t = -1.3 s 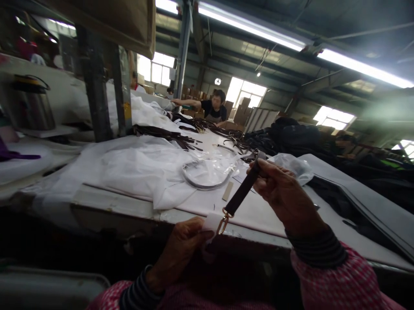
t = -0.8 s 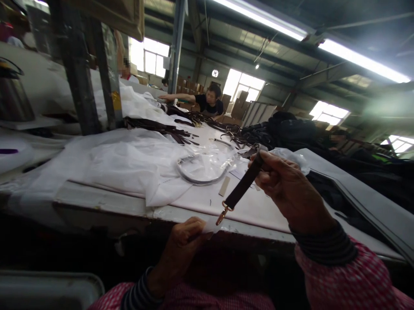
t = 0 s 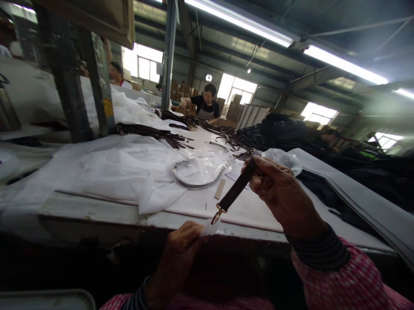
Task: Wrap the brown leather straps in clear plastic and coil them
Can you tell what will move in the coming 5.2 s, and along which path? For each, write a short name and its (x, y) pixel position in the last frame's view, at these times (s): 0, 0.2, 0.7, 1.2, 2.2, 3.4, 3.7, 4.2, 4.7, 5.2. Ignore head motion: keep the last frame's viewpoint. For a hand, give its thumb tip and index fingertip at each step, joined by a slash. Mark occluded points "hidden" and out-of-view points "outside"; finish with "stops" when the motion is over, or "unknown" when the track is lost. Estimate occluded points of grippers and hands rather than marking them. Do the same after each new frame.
brown leather strap with gold clasps: (242, 181) (244, 179) (241, 181) (254, 150) (248, 165) (247, 216) (243, 207) (238, 196) (233, 199) (237, 197)
clear plastic sleeve: (210, 228) (210, 227) (210, 236) (201, 227) (209, 235) (178, 277) (177, 274) (178, 260) (202, 215) (205, 215)
left hand: (208, 236)/(209, 243) (206, 234)/(210, 241) (218, 226)/(219, 231) (218, 186)/(218, 207) (228, 195)/(228, 201) (222, 234)/(222, 224) (224, 251)/(225, 226) (218, 229)/(220, 209) (227, 224)/(223, 208) (226, 225)/(221, 209)
right hand: (255, 155)/(252, 164) (258, 153)/(254, 161) (256, 153)/(252, 162) (290, 111)/(274, 132) (263, 146)/(265, 166) (269, 214)/(249, 206) (254, 201)/(248, 196) (247, 189)/(244, 187) (245, 186)/(238, 187) (247, 190)/(242, 188)

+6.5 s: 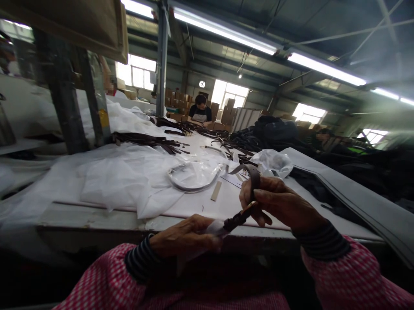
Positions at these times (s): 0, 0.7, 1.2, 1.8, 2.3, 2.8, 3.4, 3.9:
brown leather strap with gold clasps: (245, 213) (235, 197) (231, 178) (227, 184) (235, 166) (257, 143) (266, 113) (262, 136)
clear plastic sleeve: (197, 248) (205, 218) (182, 262) (190, 254) (198, 248) (226, 215) (220, 197) (252, 215)
left hand: (225, 244)/(225, 249) (221, 217)/(205, 226) (228, 228)/(217, 233) (236, 210)/(234, 222) (232, 189)/(229, 219) (244, 155)/(244, 168) (294, 78)/(296, 86) (285, 118)/(277, 130)
right hand: (255, 193)/(248, 202) (241, 178)/(241, 189) (230, 189)/(227, 199) (225, 187)/(216, 188) (231, 173)/(212, 179) (277, 103)/(249, 115) (287, 65)/(264, 72) (290, 101)/(259, 106)

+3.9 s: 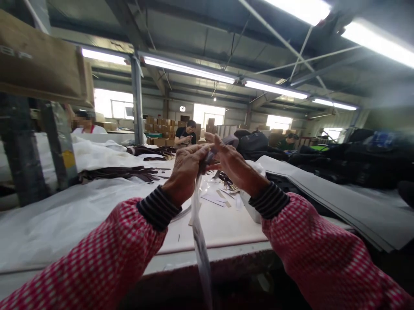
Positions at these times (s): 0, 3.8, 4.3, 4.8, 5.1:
brown leather strap with gold clasps: (206, 160) hidden (178, 251) (226, 213) (234, 190)
clear plastic sleeve: (199, 237) hidden (141, 306) (202, 273) (231, 261)
right hand: (217, 131)/(203, 134) (166, 217)/(154, 235) (192, 243)/(188, 275) (238, 211)/(241, 211) (231, 199)/(232, 191)

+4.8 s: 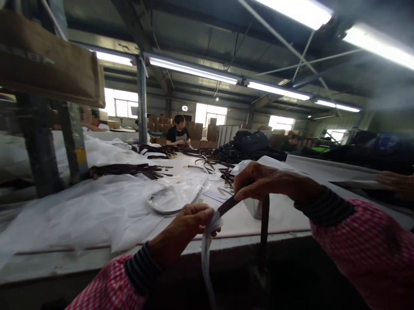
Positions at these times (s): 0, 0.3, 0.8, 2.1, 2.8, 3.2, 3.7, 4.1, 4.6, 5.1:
brown leather strap with gold clasps: (228, 205) (235, 184) (258, 163) (254, 175) (221, 179) (214, 186) (196, 191) (198, 212) (197, 195) (189, 193)
clear plastic sleeve: (206, 254) (232, 243) (236, 226) (231, 233) (225, 225) (218, 212) (199, 195) (201, 214) (197, 198) (189, 196)
left hand: (215, 209)/(218, 225) (233, 180)/(232, 196) (239, 169)/(240, 182) (243, 172)/(235, 186) (228, 158)/(227, 170) (219, 158)/(217, 160) (164, 175)/(167, 178) (188, 222)/(191, 228) (176, 211)/(172, 230) (177, 229)/(184, 234)
right hand: (238, 201)/(241, 203) (232, 191)/(233, 185) (271, 163)/(274, 164) (276, 165)/(279, 166) (228, 163)/(232, 163) (211, 141)/(211, 141) (204, 193)/(211, 209) (190, 211)/(206, 214) (204, 190)/(202, 190) (198, 182)/(196, 184)

